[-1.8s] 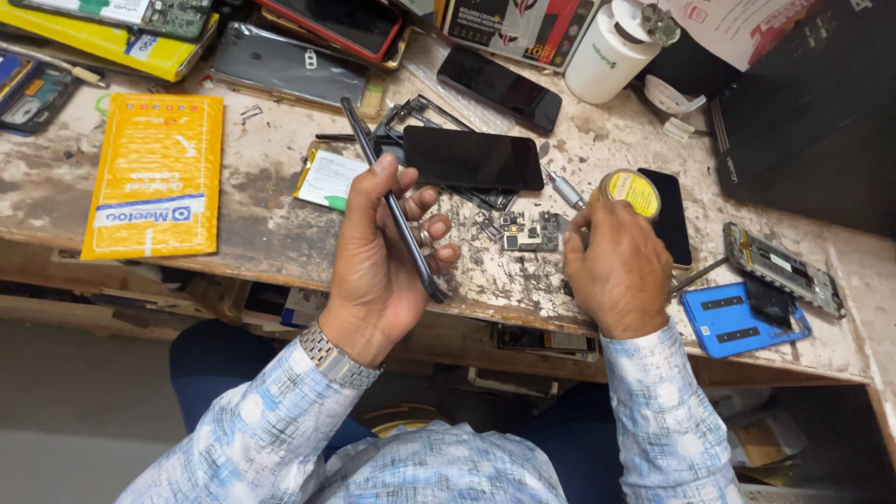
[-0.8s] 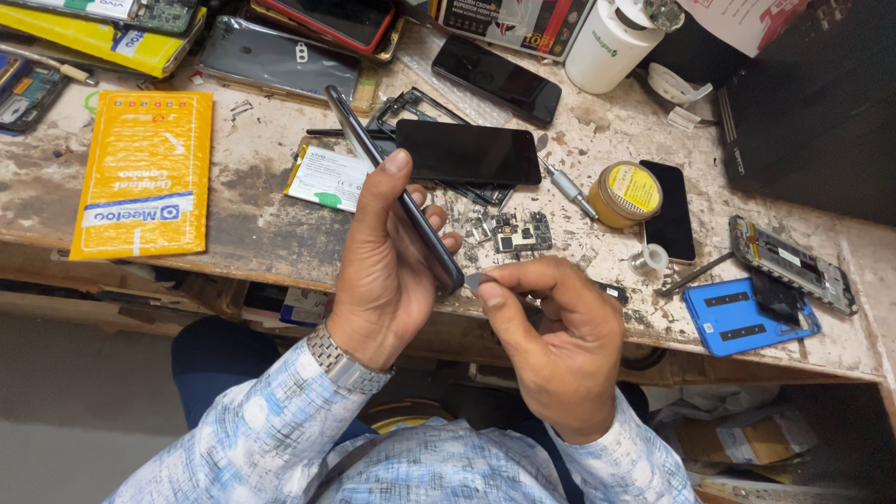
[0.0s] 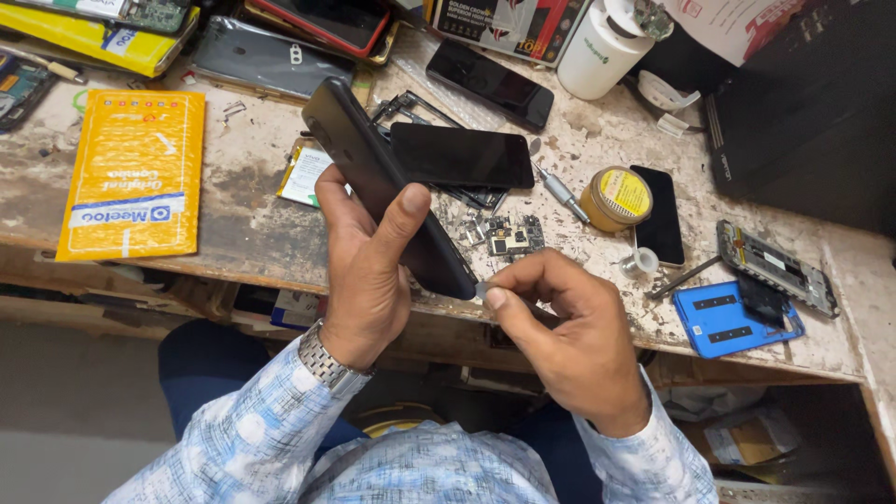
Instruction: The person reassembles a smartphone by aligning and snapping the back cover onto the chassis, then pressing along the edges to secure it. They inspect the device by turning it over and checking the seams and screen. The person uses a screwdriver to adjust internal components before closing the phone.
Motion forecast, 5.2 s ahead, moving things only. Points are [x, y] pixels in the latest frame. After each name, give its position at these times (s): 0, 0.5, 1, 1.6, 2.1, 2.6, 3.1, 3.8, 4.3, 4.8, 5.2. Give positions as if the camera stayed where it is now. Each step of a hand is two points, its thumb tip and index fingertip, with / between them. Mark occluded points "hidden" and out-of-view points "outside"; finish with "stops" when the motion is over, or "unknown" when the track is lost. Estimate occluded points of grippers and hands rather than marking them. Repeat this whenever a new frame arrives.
black smartphone: [388, 189] [404, 197] [418, 205] [417, 207] [417, 207] [356, 178] [368, 191] [399, 203] [406, 202] [387, 191] [405, 203]
black phone back cover: [386, 189] [403, 197] [415, 205] [414, 206] [414, 207] [351, 181] hidden hidden hidden hidden hidden
flat metal pry tool: [483, 290] [482, 266] [474, 273] [468, 275] [491, 272] [515, 270] [541, 267] [541, 267] [541, 267] [492, 251] [469, 250]
left hand: [411, 192]/[371, 156] [413, 193]/[377, 143] [429, 207]/[400, 153] [437, 212]/[399, 148] [467, 240]/[397, 160] [362, 175]/[374, 145] [363, 204]/[392, 122] [410, 256]/[420, 177] [426, 278]/[427, 182] [420, 269]/[399, 169] [439, 268]/[382, 151]
right hand: [492, 299]/[496, 294] [486, 269]/[489, 266] [483, 277]/[485, 274] [473, 287]/[480, 282] [470, 280]/[479, 270] [478, 264]/[489, 259] [420, 321]/[436, 236] [434, 325]/[435, 241] [444, 315]/[442, 239] [500, 274]/[501, 250] [473, 255]/[476, 240]

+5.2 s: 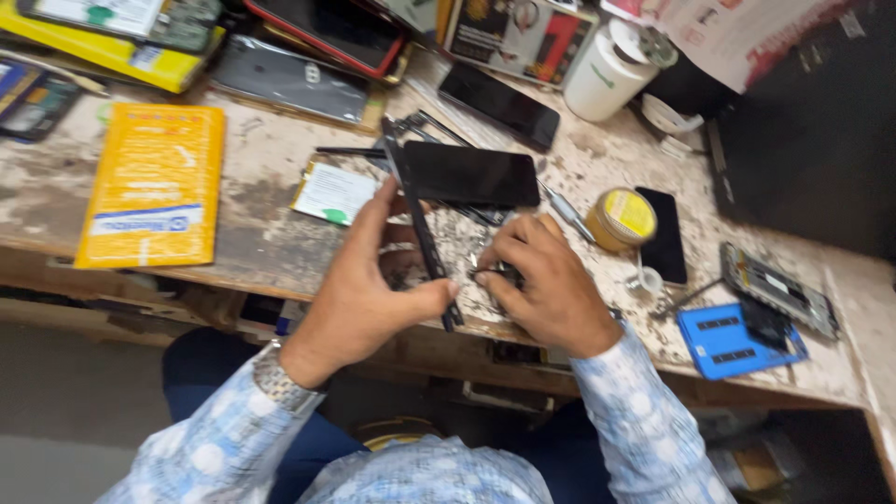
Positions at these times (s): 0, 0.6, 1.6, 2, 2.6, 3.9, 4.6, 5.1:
flat metal pry tool: [483, 272] [460, 232] [530, 242] [547, 245] [578, 269] [578, 269] [578, 269] [555, 250]
left hand: [453, 289]/[400, 173] [469, 300]/[412, 175] [451, 278]/[428, 193] [440, 277]/[424, 194] [442, 272]/[424, 197] [439, 275]/[416, 198] [444, 265]/[420, 196] [440, 257]/[403, 191]
right hand: [484, 276]/[488, 261] [473, 237]/[474, 226] [544, 247]/[555, 242] [549, 248]/[558, 242] [461, 316]/[452, 251] [477, 304]/[455, 252] [468, 315]/[451, 251] [499, 282]/[495, 252]

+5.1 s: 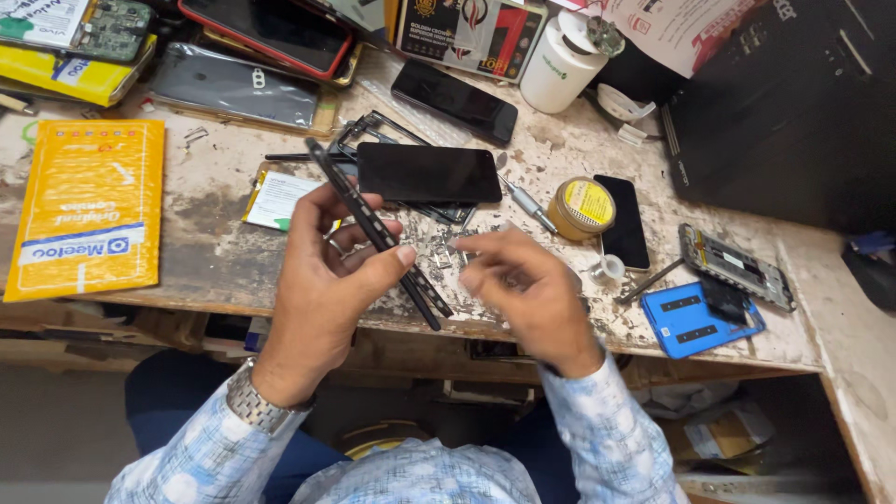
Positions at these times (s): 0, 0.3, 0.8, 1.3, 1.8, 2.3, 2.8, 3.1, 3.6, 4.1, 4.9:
black smartphone: [377, 232] [377, 222] [392, 220] [397, 226] [398, 224] [410, 230] [410, 234] [411, 232] [396, 223] [349, 215] [415, 227]
black phone back cover: [374, 237] [372, 226] [389, 222] [395, 228] [396, 226] [409, 232] [409, 236] [410, 234] [395, 225] [336, 226] hidden
flat metal pry tool: [518, 240] [507, 231] [449, 222] [426, 237] [427, 235] [411, 195] [392, 211] [386, 213] [414, 176] [491, 221] [566, 264]
left hand: [400, 255]/[359, 189] [429, 256]/[348, 181] [456, 270]/[359, 173] [453, 276]/[359, 176] [446, 273]/[354, 178] [444, 274]/[359, 178] [448, 276]/[356, 180] [445, 273]/[357, 178] [432, 269]/[350, 167] [334, 216]/[356, 162] [364, 210]/[435, 173]
right hand: [464, 276]/[459, 247] [510, 236]/[526, 228] [473, 229]/[476, 211] [444, 237]/[446, 228] [454, 237]/[459, 217] [430, 196]/[437, 189] [410, 211]/[423, 214] [404, 216]/[412, 218] [435, 174]/[440, 174] [522, 244]/[532, 238] [494, 257]/[398, 246]

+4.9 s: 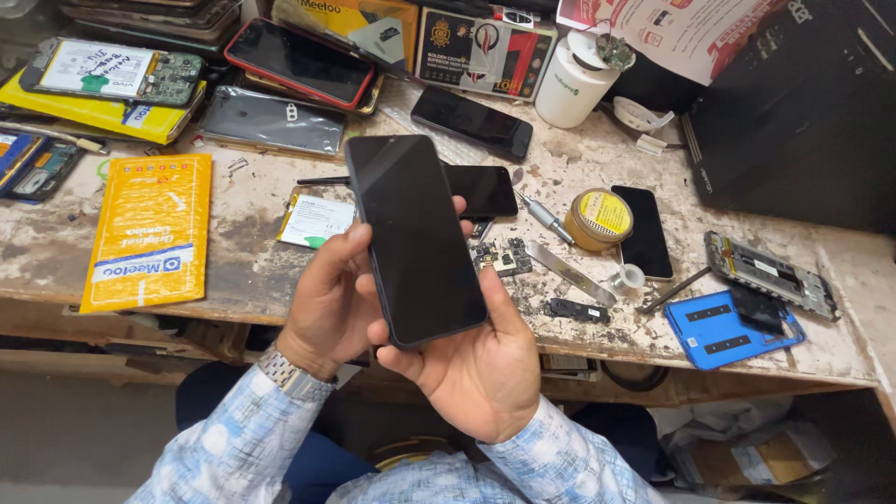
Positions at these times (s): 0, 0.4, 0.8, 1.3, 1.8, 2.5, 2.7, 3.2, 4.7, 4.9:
black smartphone: [416, 238] [403, 234] [400, 237] [397, 238] [395, 240] [387, 316] [388, 316] [382, 317] [393, 325] [393, 326]
flat metal pry tool: [570, 273] [570, 273] [570, 273] [570, 273] [570, 273] [501, 269] [481, 268] [451, 287] [468, 285] [472, 284]
left hand: [364, 223]/[435, 187] [448, 274]/[346, 160] [439, 275]/[361, 174] [430, 279]/[367, 173] [420, 274]/[374, 163] [373, 349]/[415, 261] [381, 348]/[413, 258] [377, 350]/[414, 262] [381, 367]/[405, 258] [378, 366]/[400, 259]
right hand: [495, 265]/[402, 257] [453, 286]/[394, 266] [439, 295]/[403, 257] [433, 302]/[407, 248] [431, 306]/[417, 255] [544, 256]/[552, 253] [510, 274]/[494, 267] [464, 293]/[455, 288] [484, 286]/[473, 284] [486, 282]/[472, 283]

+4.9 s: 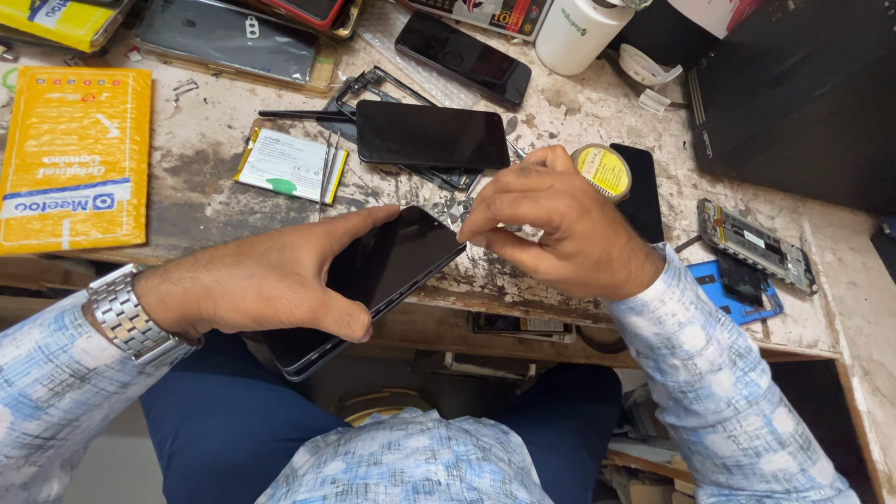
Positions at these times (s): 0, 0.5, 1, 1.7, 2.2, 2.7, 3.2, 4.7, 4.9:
black smartphone: [375, 284] [370, 284] [370, 282] [372, 274] [384, 281] [372, 250] [391, 212] [396, 215] [389, 209]
black phone back cover: [384, 308] [380, 307] hidden hidden hidden [387, 259] [406, 217] [409, 216] [405, 209]
flat metal pry tool: [468, 242] hidden hidden hidden [483, 244] [528, 227] [577, 209] stops
left hand: [358, 329]/[385, 211] [362, 327]/[386, 211] [366, 335]/[388, 208] [379, 332]/[388, 207] [381, 325]/[394, 205] [364, 284]/[379, 174] [393, 254]/[382, 131] [394, 278]/[367, 129] [393, 275]/[367, 116]
right hand: [482, 241]/[468, 241] [471, 249]/[461, 249] [471, 255]/[462, 253] [450, 282]/[444, 270] [509, 242]/[497, 246] [538, 209]/[534, 204] [434, 312]/[441, 257] [409, 336]/[409, 224] [412, 336]/[406, 227]

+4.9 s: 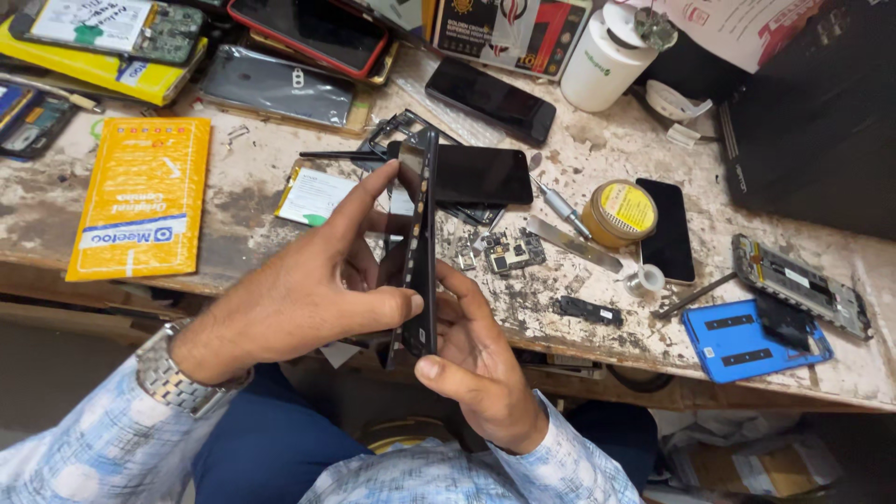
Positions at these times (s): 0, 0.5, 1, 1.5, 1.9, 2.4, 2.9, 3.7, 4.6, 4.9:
black smartphone: [409, 245] [411, 243] [411, 228] [438, 213] [436, 200] [431, 195] [435, 185] [425, 181] [404, 199] [403, 196]
black phone back cover: [424, 245] [434, 246] [442, 235] hidden hidden hidden hidden hidden [431, 232] [427, 229]
left hand: [410, 308]/[391, 159] [414, 307]/[387, 150] [422, 308]/[387, 130] [439, 300]/[381, 127] [434, 283]/[378, 122] [422, 279]/[377, 120] [420, 273]/[382, 122] [417, 263]/[373, 116] [402, 251]/[380, 153] [397, 242]/[387, 164]
right hand: [428, 367]/[427, 261] [430, 369]/[427, 258] [421, 345]/[429, 251] [499, 207]/[498, 128] [502, 185]/[493, 137] [496, 172]/[499, 145] [507, 168]/[506, 144] [460, 190]/[473, 112] [475, 189]/[481, 130] [473, 190]/[478, 132]

